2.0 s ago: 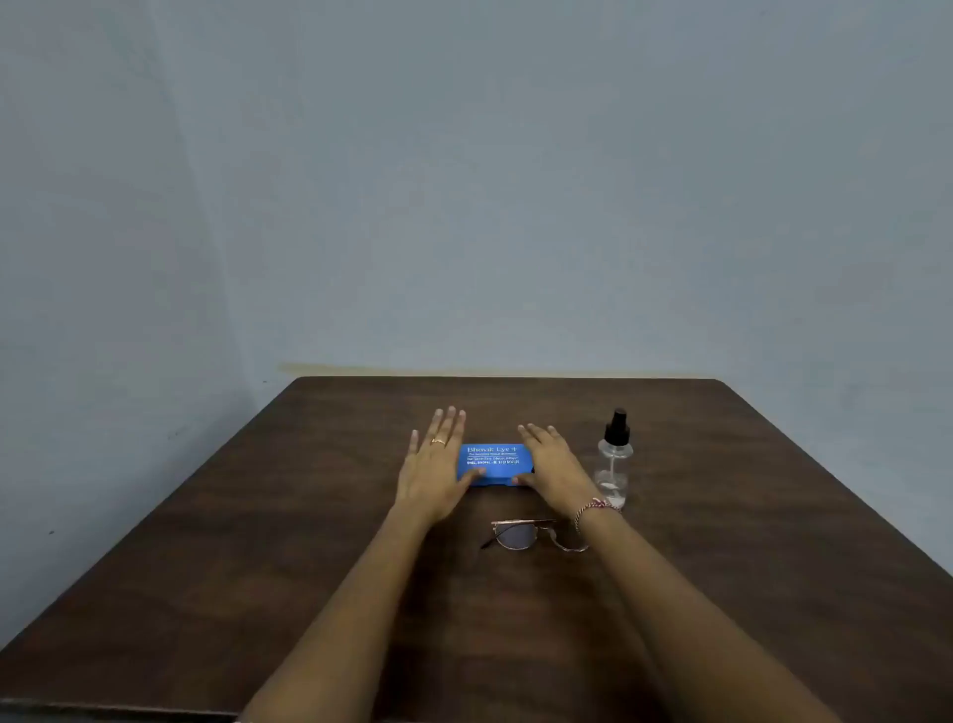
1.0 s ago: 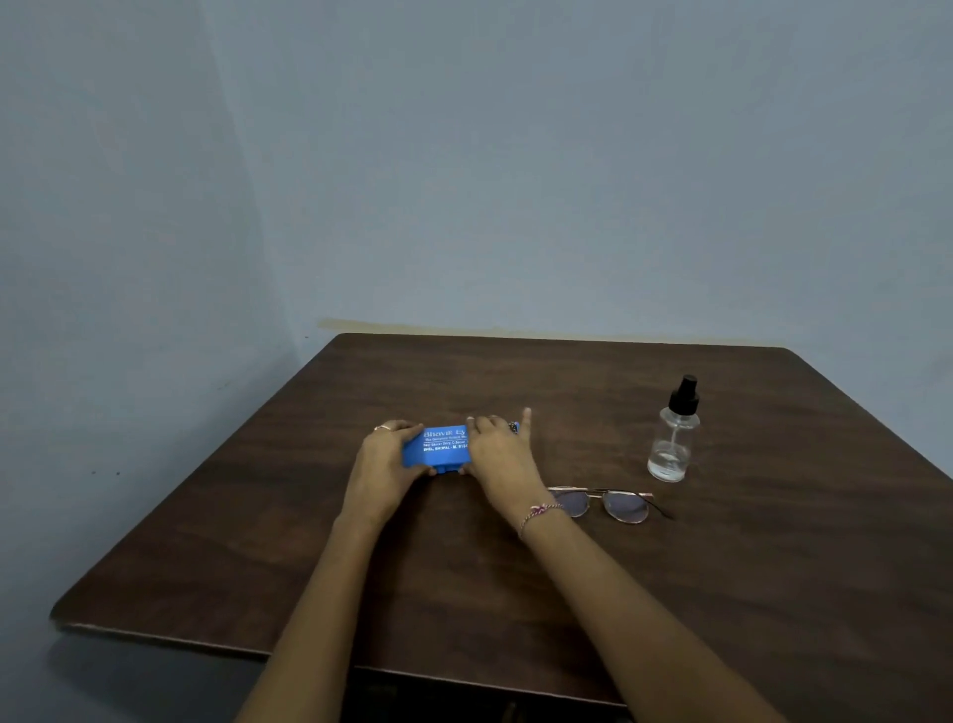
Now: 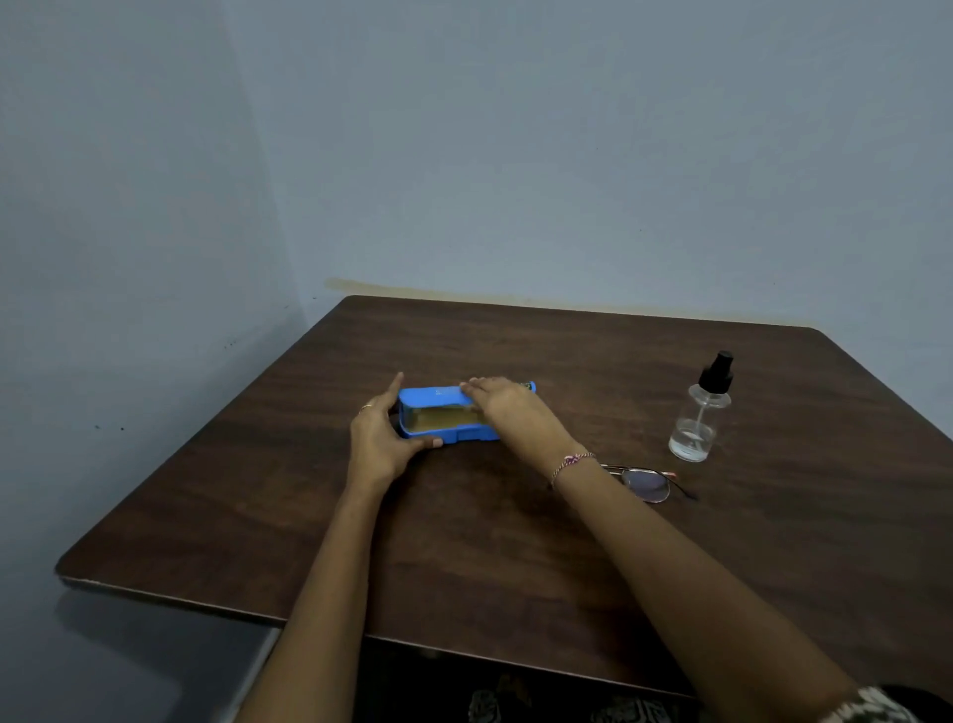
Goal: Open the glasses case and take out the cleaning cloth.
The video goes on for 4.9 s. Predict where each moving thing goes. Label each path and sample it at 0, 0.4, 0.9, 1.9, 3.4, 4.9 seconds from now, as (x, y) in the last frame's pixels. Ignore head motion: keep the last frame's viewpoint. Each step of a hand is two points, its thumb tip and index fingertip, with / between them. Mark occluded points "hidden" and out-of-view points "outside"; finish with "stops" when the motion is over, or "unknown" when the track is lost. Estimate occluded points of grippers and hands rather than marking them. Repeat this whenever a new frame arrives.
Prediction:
blue glasses case: (468, 417) (467, 410) (466, 408) (473, 407) (476, 397) (475, 398)
yellow cleaning cloth: (450, 419) (450, 419) (450, 419) (481, 411) (492, 397) (478, 439)
left hand: (441, 442)/(400, 373) (440, 440)/(401, 386) (437, 438)/(401, 387) (424, 409)/(436, 408) (426, 411)/(435, 407) (470, 445)/(470, 416)
right hand: (484, 403)/(459, 369) (466, 359)/(471, 362) (467, 374)/(459, 354) (541, 406)/(519, 401) (515, 389)/(524, 385) (481, 431)/(490, 401)

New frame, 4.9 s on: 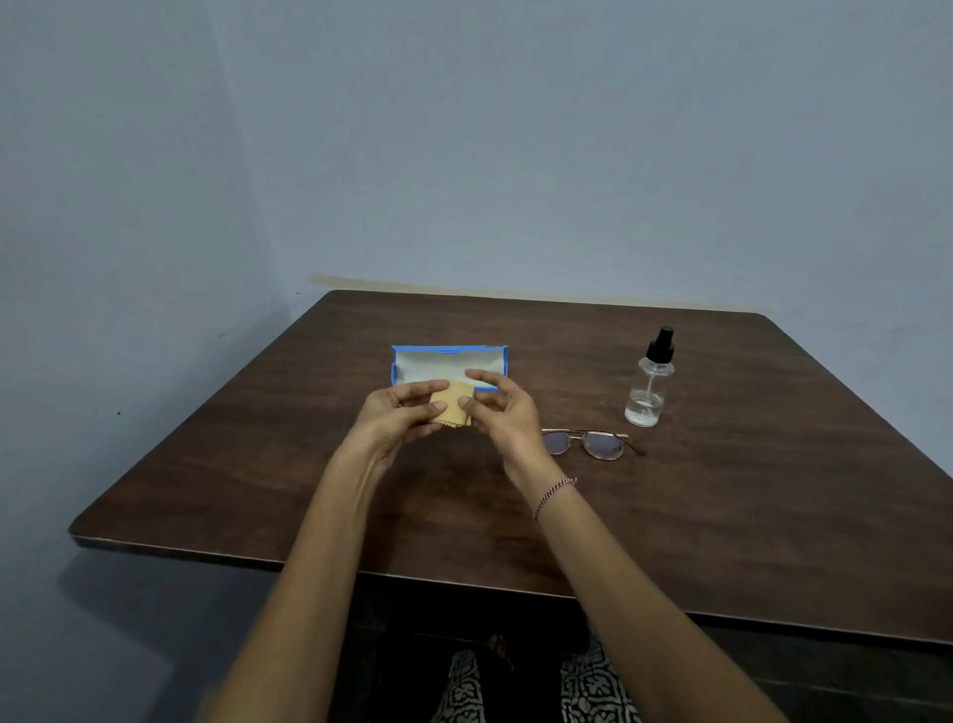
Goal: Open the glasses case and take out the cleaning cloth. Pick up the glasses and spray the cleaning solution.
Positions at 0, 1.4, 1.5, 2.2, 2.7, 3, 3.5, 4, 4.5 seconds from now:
yellow cleaning cloth: (453, 404) (440, 440) stops
left hand: (446, 411)/(446, 388) (536, 423)/(537, 423) (535, 422)/(536, 425) (526, 429)/(538, 427) (519, 416)/(523, 411) (516, 415)/(519, 413) (522, 410)/(514, 411) (513, 403)/(504, 411) (646, 380)/(619, 339)
right hand: (457, 400)/(464, 374) (620, 433)/(615, 428) (619, 435)/(613, 429) (614, 438)/(611, 430) (632, 422)/(629, 415) (627, 422)/(625, 413) (624, 422)/(623, 416) (629, 417)/(631, 435) (663, 367)/(694, 313)

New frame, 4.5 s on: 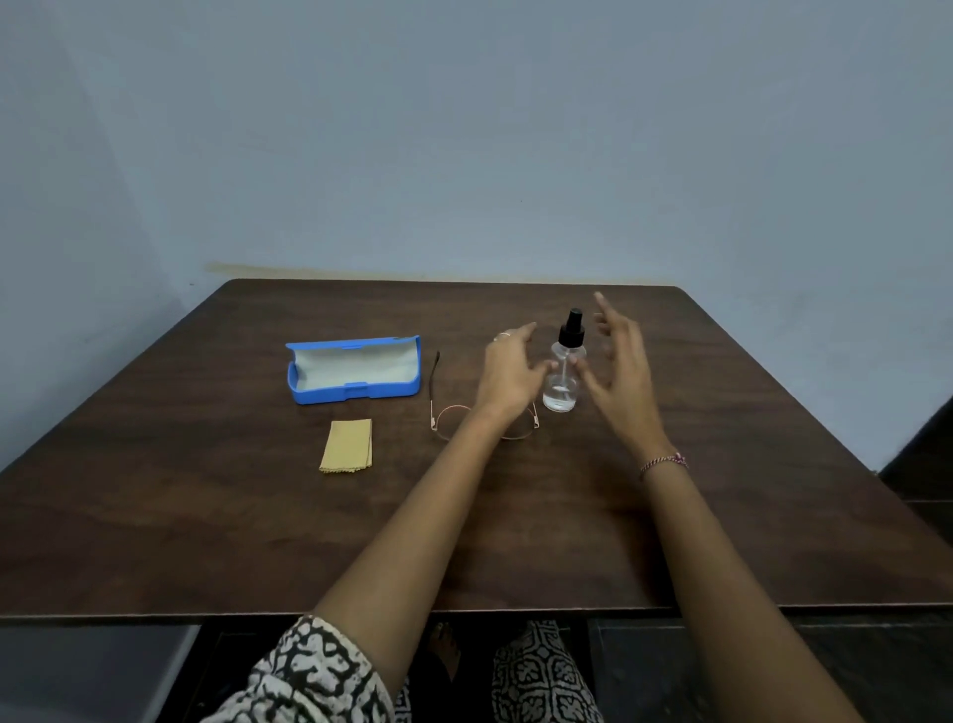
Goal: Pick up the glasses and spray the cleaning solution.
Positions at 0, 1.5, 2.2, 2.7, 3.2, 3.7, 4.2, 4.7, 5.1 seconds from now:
metal-framed glasses: (484, 422) (491, 418) (507, 361) (513, 353) (503, 341) (523, 339) (540, 336) (534, 337) (532, 340)
clear spray bottle with black nozzle: (564, 364) (610, 370) (593, 385) (577, 387) (605, 385) (596, 381) (588, 379) (616, 378) (626, 374)
left hand: (559, 365)/(532, 323) (447, 413)/(442, 419) (474, 344)/(472, 338) (476, 339)/(475, 330) (463, 330)/(461, 318) (475, 346)/(472, 348) (497, 354)/(494, 359) (489, 351)/(488, 357) (487, 352)/(486, 357)
right hand: (573, 352)/(600, 294) (599, 359)/(625, 304) (564, 380)/(579, 317) (560, 392)/(560, 332) (590, 381)/(594, 326) (575, 377)/(584, 320) (570, 374)/(575, 318) (600, 371)/(611, 318) (604, 362)/(629, 313)

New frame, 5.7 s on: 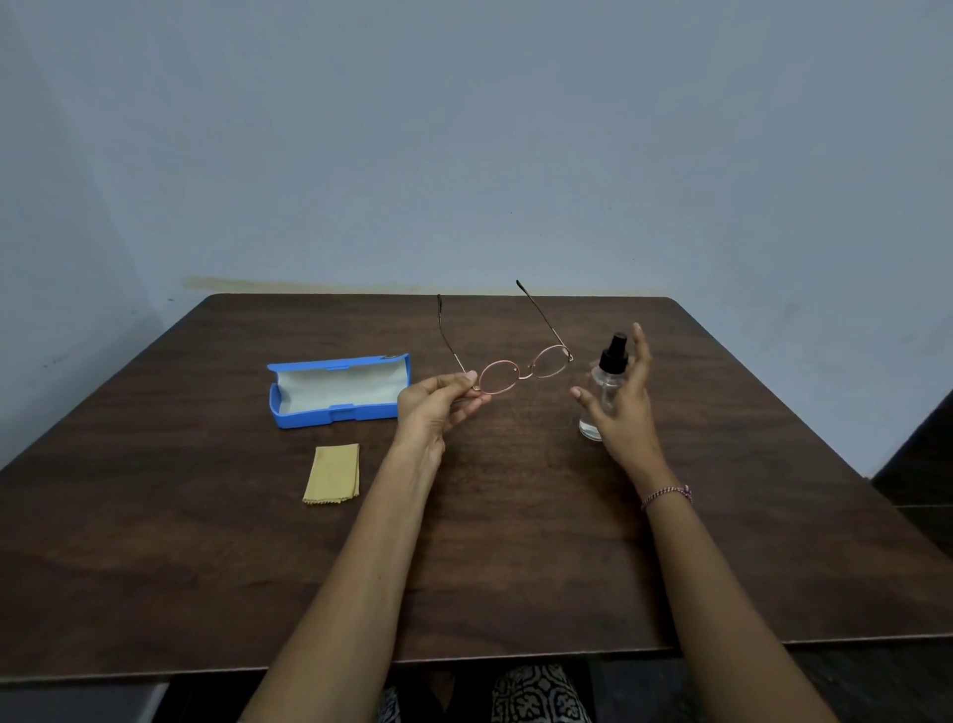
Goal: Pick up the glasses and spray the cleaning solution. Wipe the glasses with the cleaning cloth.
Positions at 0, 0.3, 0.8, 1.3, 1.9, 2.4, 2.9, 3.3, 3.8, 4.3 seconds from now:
metal-framed glasses: (526, 368) (512, 360) (406, 332) (372, 339) (434, 337) (475, 362) (462, 361) (461, 362) (463, 365) (471, 352)
yellow cleaning cloth: (332, 474) (332, 474) (332, 474) (330, 476) (427, 410) (481, 356) (462, 368) (466, 366) (446, 370) (471, 356)
left hand: (478, 376)/(473, 379) (462, 366)/(456, 372) (350, 339)/(345, 345) (314, 346)/(310, 349) (385, 331)/(381, 330) (442, 349)/(440, 343) (435, 349)/(435, 344) (431, 348)/(429, 341) (433, 346)/(431, 341) (436, 338)/(430, 332)
right hand: (570, 389)/(635, 322) (585, 372)/(659, 326) (411, 407)/(402, 391) (320, 480)/(329, 452) (426, 408)/(419, 392) (475, 363)/(477, 349) (470, 374)/(453, 354) (467, 376)/(460, 355) (453, 380)/(446, 358) (473, 361)/(472, 343)

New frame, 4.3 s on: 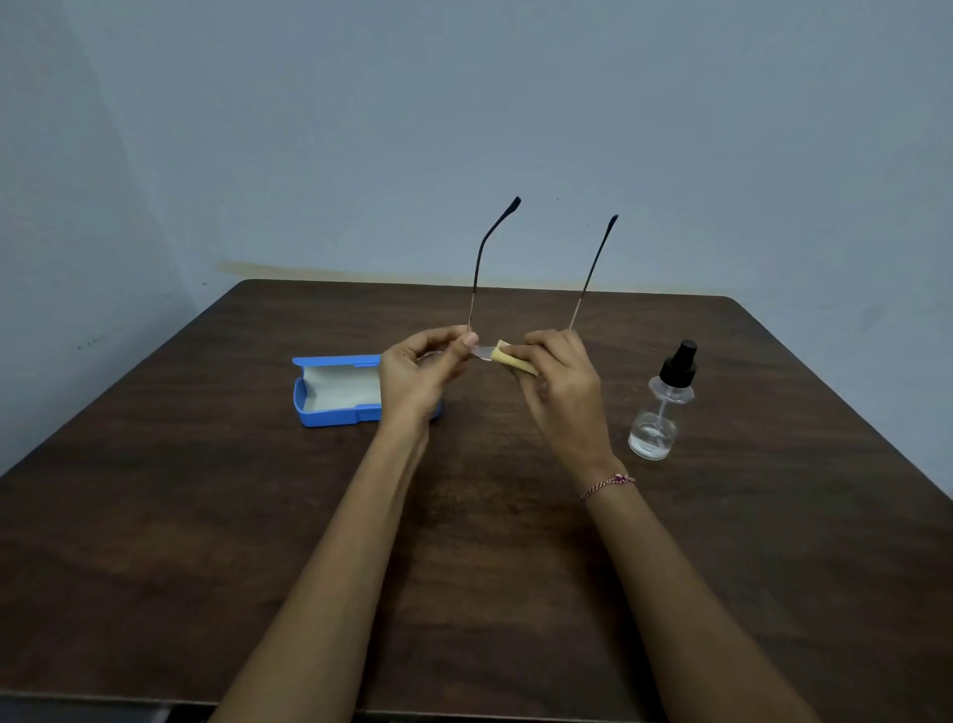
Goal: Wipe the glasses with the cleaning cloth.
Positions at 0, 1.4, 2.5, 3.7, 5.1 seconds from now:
metal-framed glasses: (512, 355) (495, 338) (483, 331) (485, 339) (493, 340)
yellow cleaning cloth: (512, 359) (532, 343) (488, 357) (486, 361) (492, 354)
left hand: (474, 337)/(467, 331) (467, 344)/(476, 326) (473, 347)/(479, 320) (477, 354)/(487, 323) (484, 360)/(499, 328)
right hand: (514, 364)/(513, 345) (527, 346)/(532, 324) (496, 367)/(481, 344) (498, 365)/(477, 341) (514, 363)/(489, 337)

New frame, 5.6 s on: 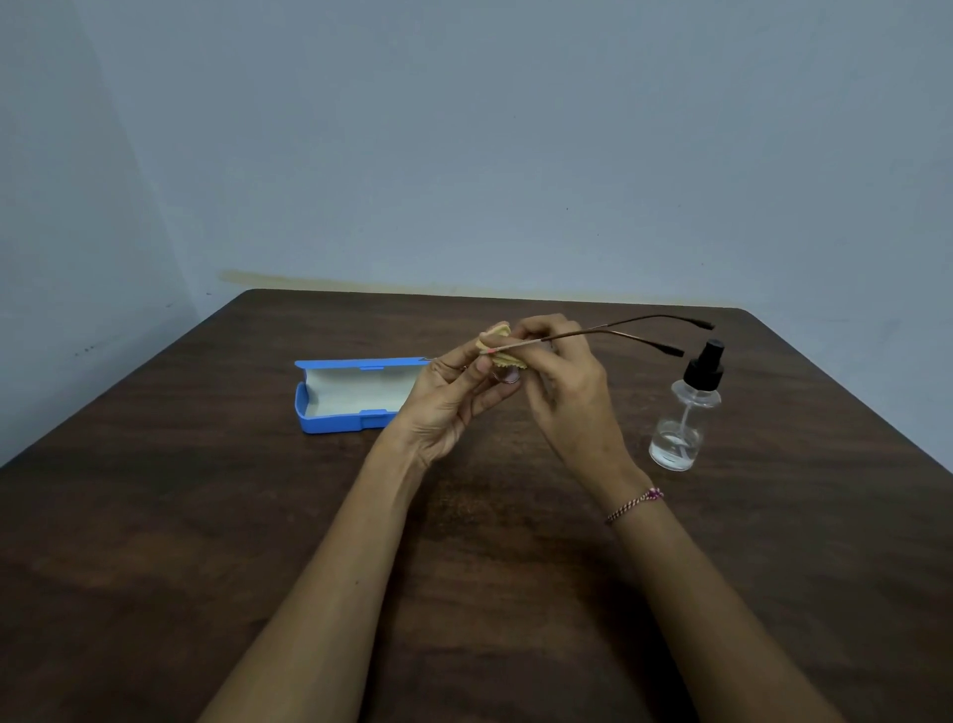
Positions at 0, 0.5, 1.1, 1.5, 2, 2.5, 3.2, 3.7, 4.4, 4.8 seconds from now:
metal-framed glasses: (509, 341) (521, 357) (522, 360) (519, 355) (521, 354) (517, 340) (521, 341) (506, 330) (491, 322) (497, 325)
yellow cleaning cloth: (503, 349) (518, 343) (527, 345) (526, 345) (533, 347) (512, 354) (514, 345) (510, 357) (491, 355) (498, 352)
left hand: (500, 365)/(514, 334) (512, 370)/(525, 345) (513, 370)/(524, 343) (511, 372)/(514, 332) (513, 372)/(513, 329) (508, 364)/(512, 329) (505, 367)/(512, 334) (495, 359)/(499, 325) (480, 339)/(476, 305) (482, 341)/(482, 308)
right hand: (529, 362)/(491, 326) (549, 356)/(510, 323) (555, 356)/(523, 330) (549, 355)/(523, 328) (550, 356)/(527, 330) (524, 366)/(505, 329) (522, 358)/(515, 322) (514, 370)/(508, 341) (511, 373)/(493, 338) (516, 370)/(499, 334)

